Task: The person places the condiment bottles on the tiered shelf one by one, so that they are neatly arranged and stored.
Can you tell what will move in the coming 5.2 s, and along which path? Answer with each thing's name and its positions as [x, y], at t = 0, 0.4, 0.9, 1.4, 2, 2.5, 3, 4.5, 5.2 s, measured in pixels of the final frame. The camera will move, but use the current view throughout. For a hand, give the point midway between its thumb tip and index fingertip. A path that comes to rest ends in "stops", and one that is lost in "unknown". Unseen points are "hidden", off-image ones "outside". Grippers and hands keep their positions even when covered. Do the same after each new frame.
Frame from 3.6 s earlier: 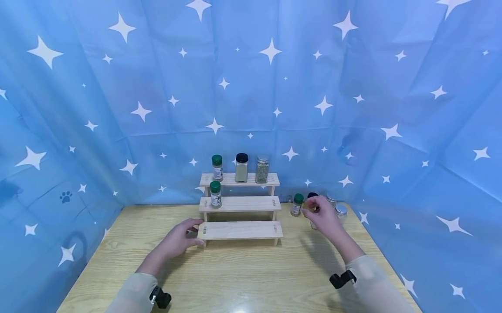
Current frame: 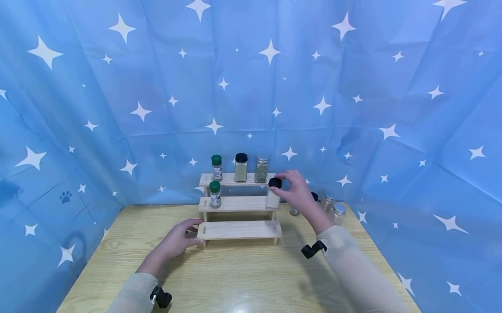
black-capped jar of white powder: [274, 193] [261, 192] [249, 193] [242, 193] stops
right hand: [278, 183] [264, 183] [253, 183] [245, 184] [244, 185] [255, 188] [317, 200] [344, 208] [338, 205]

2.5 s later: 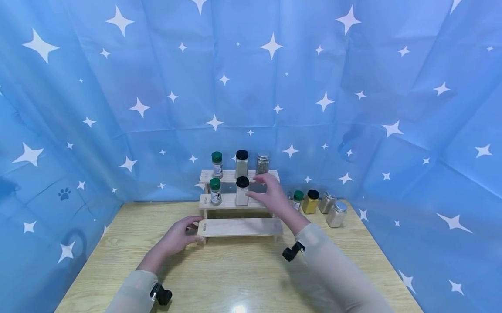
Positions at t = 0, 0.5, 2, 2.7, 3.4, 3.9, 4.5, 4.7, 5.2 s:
silver-capped jar of beige powder: [336, 214] [336, 214] [336, 214] [330, 211] [309, 197] [289, 192] [271, 190] [268, 190] [264, 191]
right hand: [256, 186] [318, 198] [346, 205] [339, 203] [317, 188] [296, 182] [277, 182] [273, 182] [270, 182]

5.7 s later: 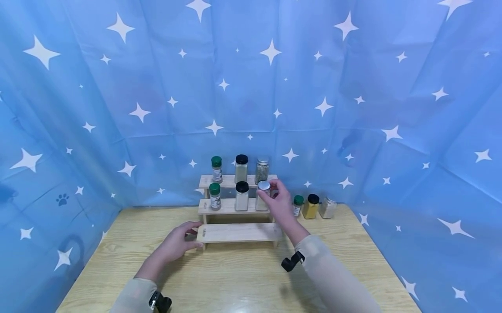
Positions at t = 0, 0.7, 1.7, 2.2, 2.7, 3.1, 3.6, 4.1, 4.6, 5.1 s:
small green-capped spice bottle: [297, 205] hidden [297, 206] [297, 206] [300, 203] [301, 207] [293, 218] [274, 221] [255, 224] [232, 224]
right hand: [268, 187] [281, 196] [306, 197] [304, 199] [306, 196] [307, 199] [298, 210] [279, 214] [257, 217] [235, 216]

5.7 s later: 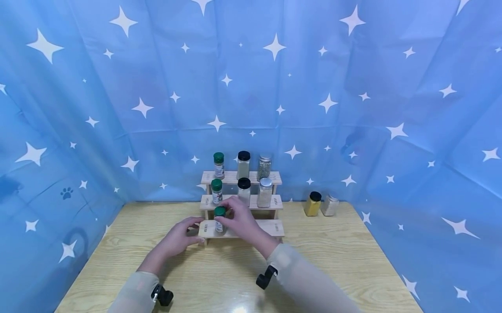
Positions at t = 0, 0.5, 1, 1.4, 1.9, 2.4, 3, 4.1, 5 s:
right hand: [222, 213] [220, 213] [220, 215] [230, 220] [265, 223] [307, 211] [325, 197] [321, 196] [316, 200]

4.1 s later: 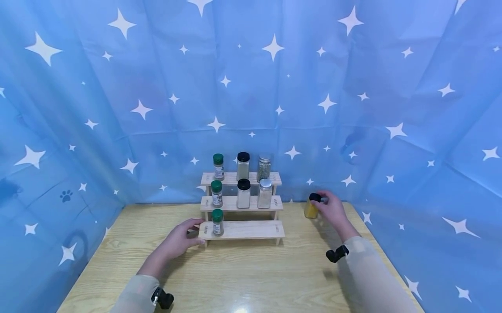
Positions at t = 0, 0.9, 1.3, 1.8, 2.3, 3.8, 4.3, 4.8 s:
black-capped jar of yellow powder: [312, 206] [307, 209] [300, 213] [284, 217] [266, 220] [245, 222] stops
right hand: [321, 197] [316, 200] [308, 204] [291, 209] [272, 212] [249, 214] [253, 214] [285, 218]

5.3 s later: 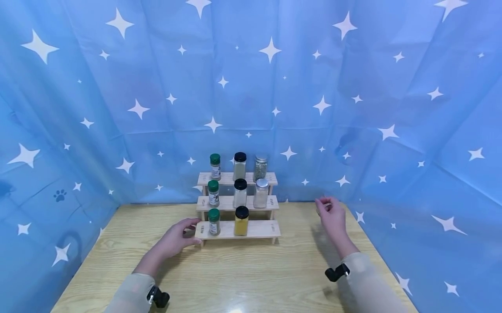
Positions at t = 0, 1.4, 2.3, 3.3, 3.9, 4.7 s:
silver-capped jar of pale grains: [325, 206] [325, 205] [317, 210] [282, 219] [265, 221] [261, 221]
right hand: [324, 201] [334, 196] [323, 200] [288, 212] [270, 213] [265, 213]

